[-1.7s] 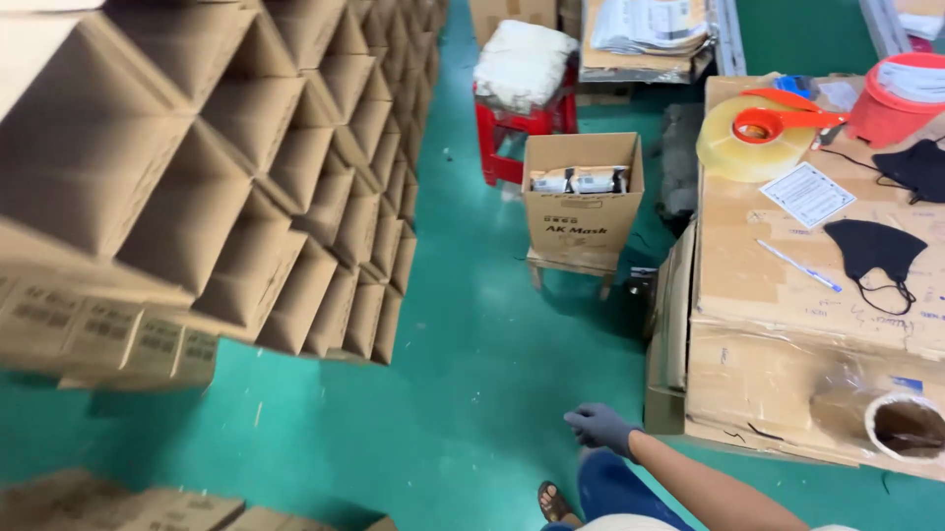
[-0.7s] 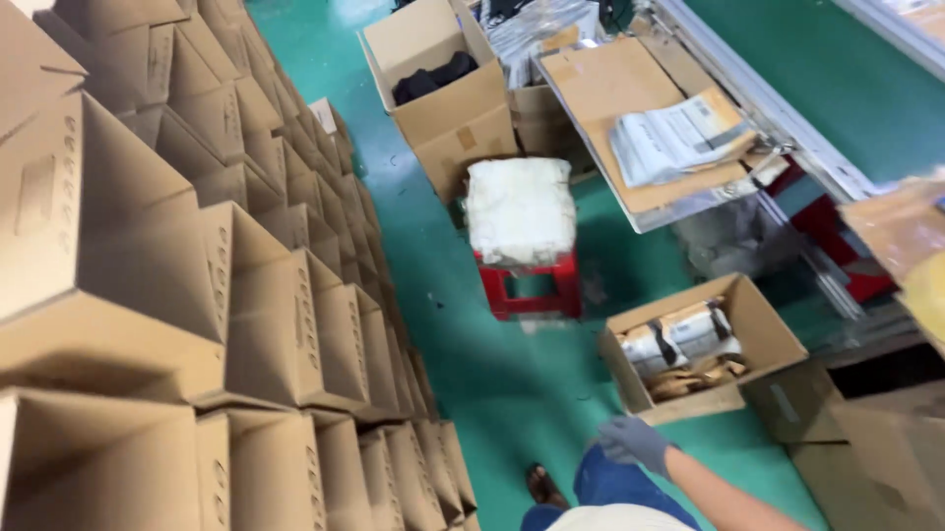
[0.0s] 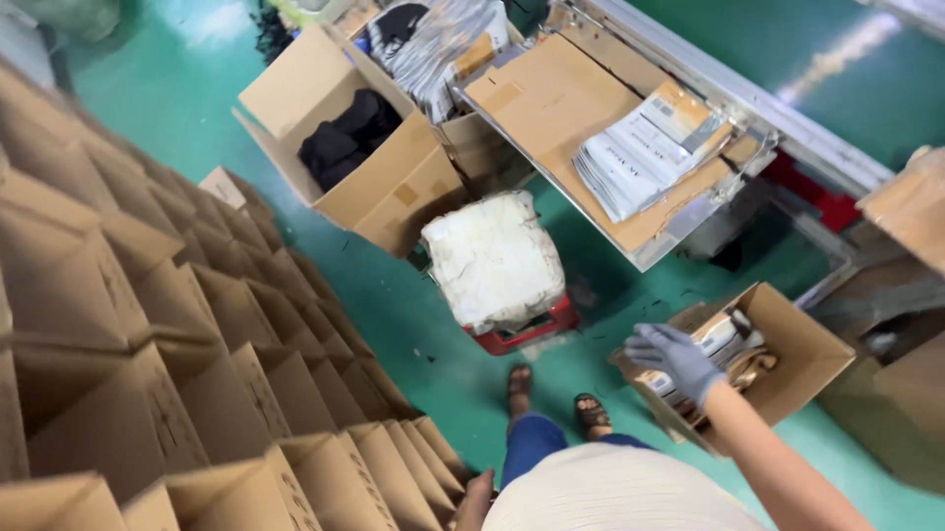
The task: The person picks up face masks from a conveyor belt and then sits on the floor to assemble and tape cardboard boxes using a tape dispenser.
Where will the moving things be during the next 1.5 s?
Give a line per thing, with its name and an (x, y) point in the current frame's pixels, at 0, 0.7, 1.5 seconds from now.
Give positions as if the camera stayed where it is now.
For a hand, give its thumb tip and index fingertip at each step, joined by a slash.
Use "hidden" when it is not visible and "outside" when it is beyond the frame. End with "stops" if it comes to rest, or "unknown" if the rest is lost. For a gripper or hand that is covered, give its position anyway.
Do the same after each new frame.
left hand: (498, 457)/(495, 468) (479, 287)/(474, 299) (514, 276)/(506, 274)
right hand: (649, 329)/(636, 330) (628, 379)/(622, 381) (677, 406)/(663, 405)

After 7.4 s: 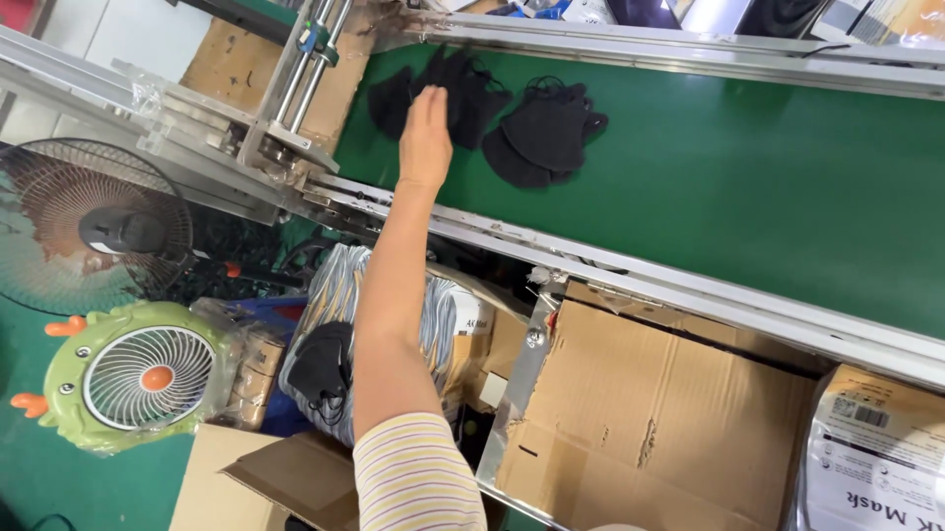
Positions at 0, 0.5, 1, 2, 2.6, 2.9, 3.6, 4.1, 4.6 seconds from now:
stack of black face masks: (461, 97) (463, 77) (577, 106) (872, 447) outside (800, 432) (712, 413) (722, 434) (677, 408)
left hand: (439, 120)/(441, 90) (468, 121)/(457, 89) (571, 153)/(566, 138) (811, 439)/(865, 387) outside (763, 457)/(762, 436) (699, 456)/(708, 425) (695, 460)/(688, 419) (635, 428)/(656, 401)

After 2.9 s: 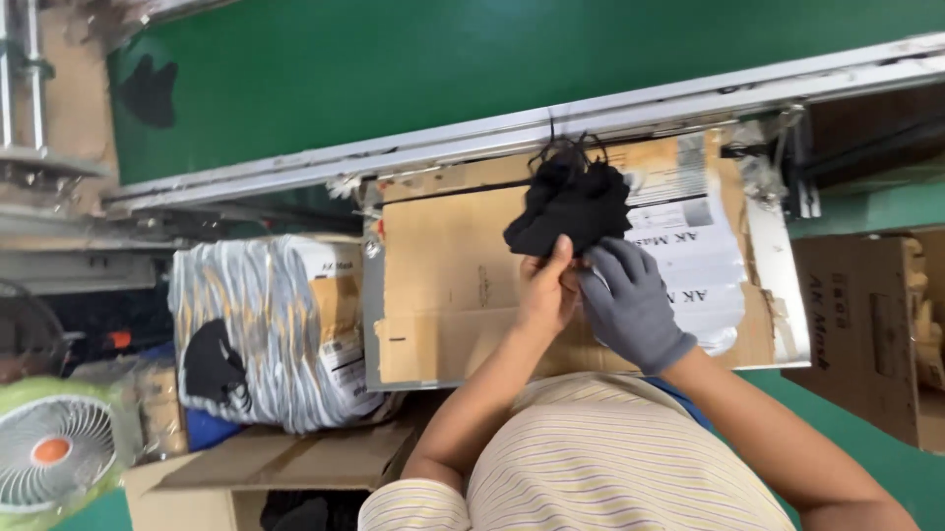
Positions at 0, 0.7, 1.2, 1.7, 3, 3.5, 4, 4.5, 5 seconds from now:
stack of black face masks: (570, 204) (527, 222) (533, 229) (506, 231) (499, 230) (487, 233) (483, 234) (513, 232) (508, 235)
black face mask with ear loop: hidden hidden hidden (638, 164) (618, 90) stops
left hand: (568, 241)/(570, 229) (521, 264)/(523, 238) (521, 268)/(511, 242) (469, 267)/(485, 241) (444, 266)/(457, 240) (447, 271)/(458, 246) (446, 272)/(455, 248) (452, 275)/(470, 249) (475, 271)/(473, 252)
right hand: (592, 292)/(585, 272) (562, 267)/(563, 258) (566, 275)/(565, 257) (672, 207)/(678, 191) (561, 250)/(562, 241) (580, 221)/(593, 207) (574, 238)/(577, 218) (541, 259)/(550, 236) (534, 267)/(528, 248)

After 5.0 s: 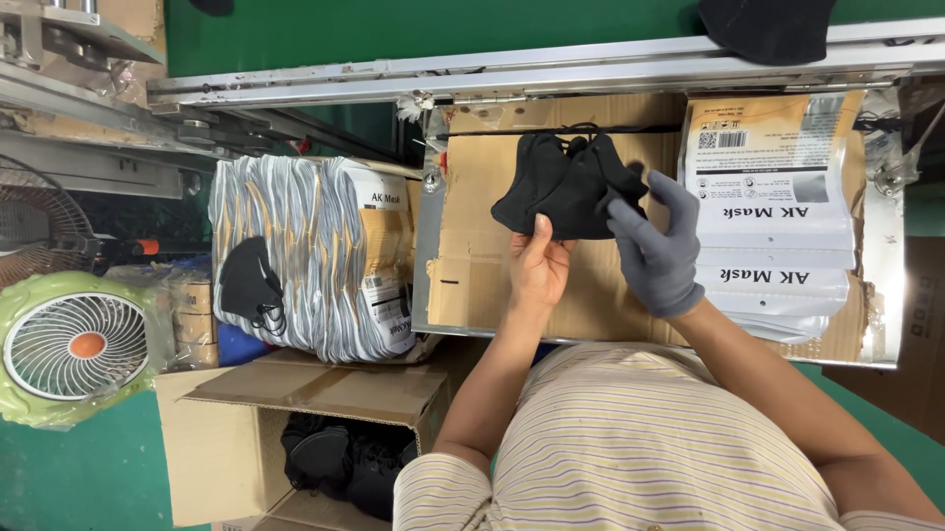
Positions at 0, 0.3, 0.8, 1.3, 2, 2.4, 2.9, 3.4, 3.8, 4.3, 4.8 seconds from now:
stack of black face masks: (569, 187) (565, 188) (562, 185) (572, 162) (610, 20) (610, 20) (610, 20) (571, 49) (653, 167) (650, 167) (640, 180)
black face mask with loose strap: hidden hidden hidden (564, 211) (690, 147) (442, 348) hidden hidden hidden hidden hidden
left hand: (541, 218)/(541, 198) (534, 216)/(538, 196) (535, 213)/(537, 194) (534, 190)/(542, 184) (578, 122)/(570, 117) (436, 318)/(446, 294) (376, 121)/(307, 61) (556, 85)/(575, 49) (596, 233)/(636, 183) (638, 189)/(623, 157) (620, 197)/(609, 170)
right hand: (615, 220)/(619, 197) (621, 227)/(617, 226) (621, 211)/(617, 213) (607, 243)/(602, 243) (744, 145)/(752, 141) (679, 175)/(678, 169) (640, 205)/(634, 190) (688, 183)/(664, 174) (661, 186)/(664, 150) (715, 205)/(717, 178) (682, 226)/(701, 198)

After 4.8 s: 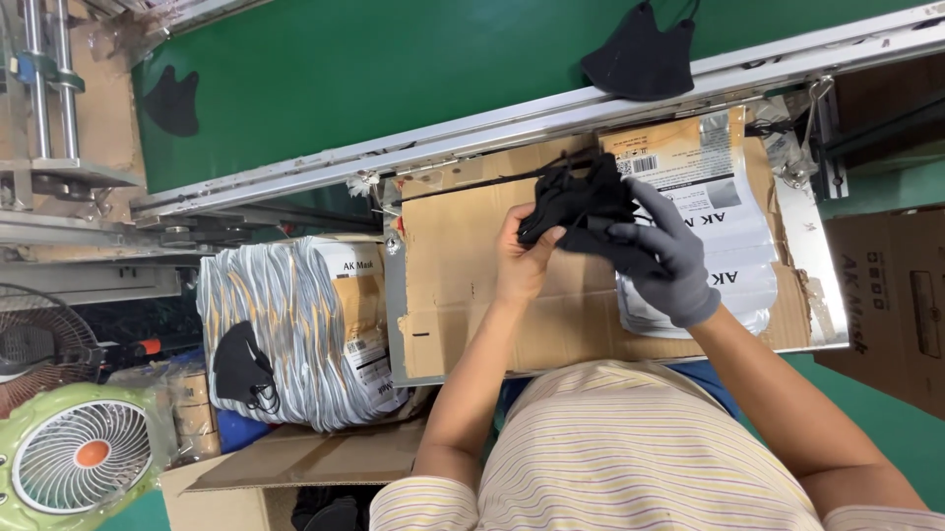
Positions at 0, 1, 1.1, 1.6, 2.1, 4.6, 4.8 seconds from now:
stack of black face masks: (586, 209) (574, 220) (584, 220) (561, 221) (543, 236) (660, 209) (654, 248)
black face mask without loops: (171, 102) (171, 102) (171, 102) (171, 102) (171, 102) (273, 35) (412, 2)
left hand: (562, 231)/(547, 208) (549, 233)/(536, 209) (557, 241)/(544, 216) (534, 235)/(515, 226) (518, 249)/(499, 238) (275, 83)/(273, 77) (405, 88)/(411, 79)
right hand: (610, 250)/(617, 223) (599, 269)/(608, 233) (618, 223)/(651, 178) (606, 152)/(638, 88) (690, 94)/(680, 82) (616, 196)/(630, 163) (647, 253)/(657, 234)

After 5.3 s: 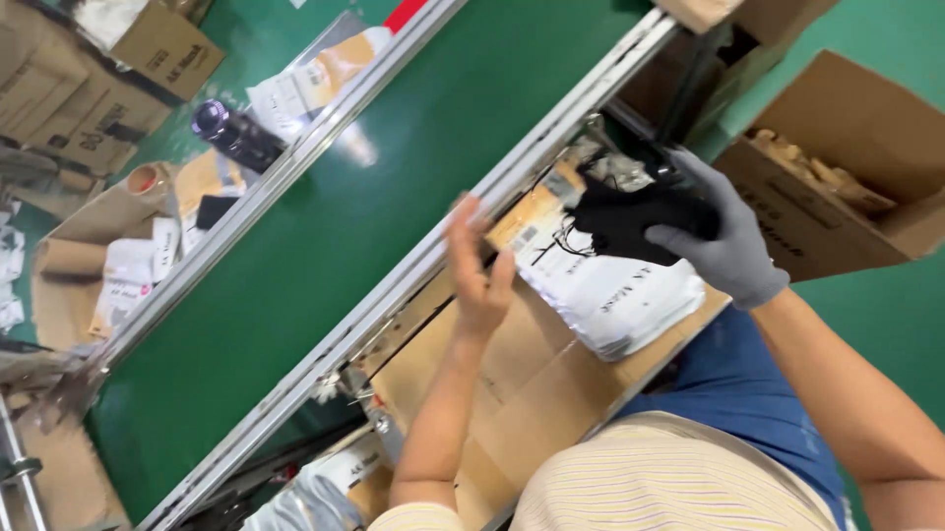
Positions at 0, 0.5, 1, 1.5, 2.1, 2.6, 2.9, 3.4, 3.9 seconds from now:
stack of black face masks: (642, 218) (552, 238) (727, 119) outside outside outside outside outside hidden
left hand: (520, 246)/(494, 202) (549, 264)/(527, 210) (597, 164)/(553, 123) outside outside outside outside outside outside
right hand: (652, 235)/(666, 172) (565, 266)/(539, 226) (762, 134)/(742, 123) outside outside outside outside outside outside

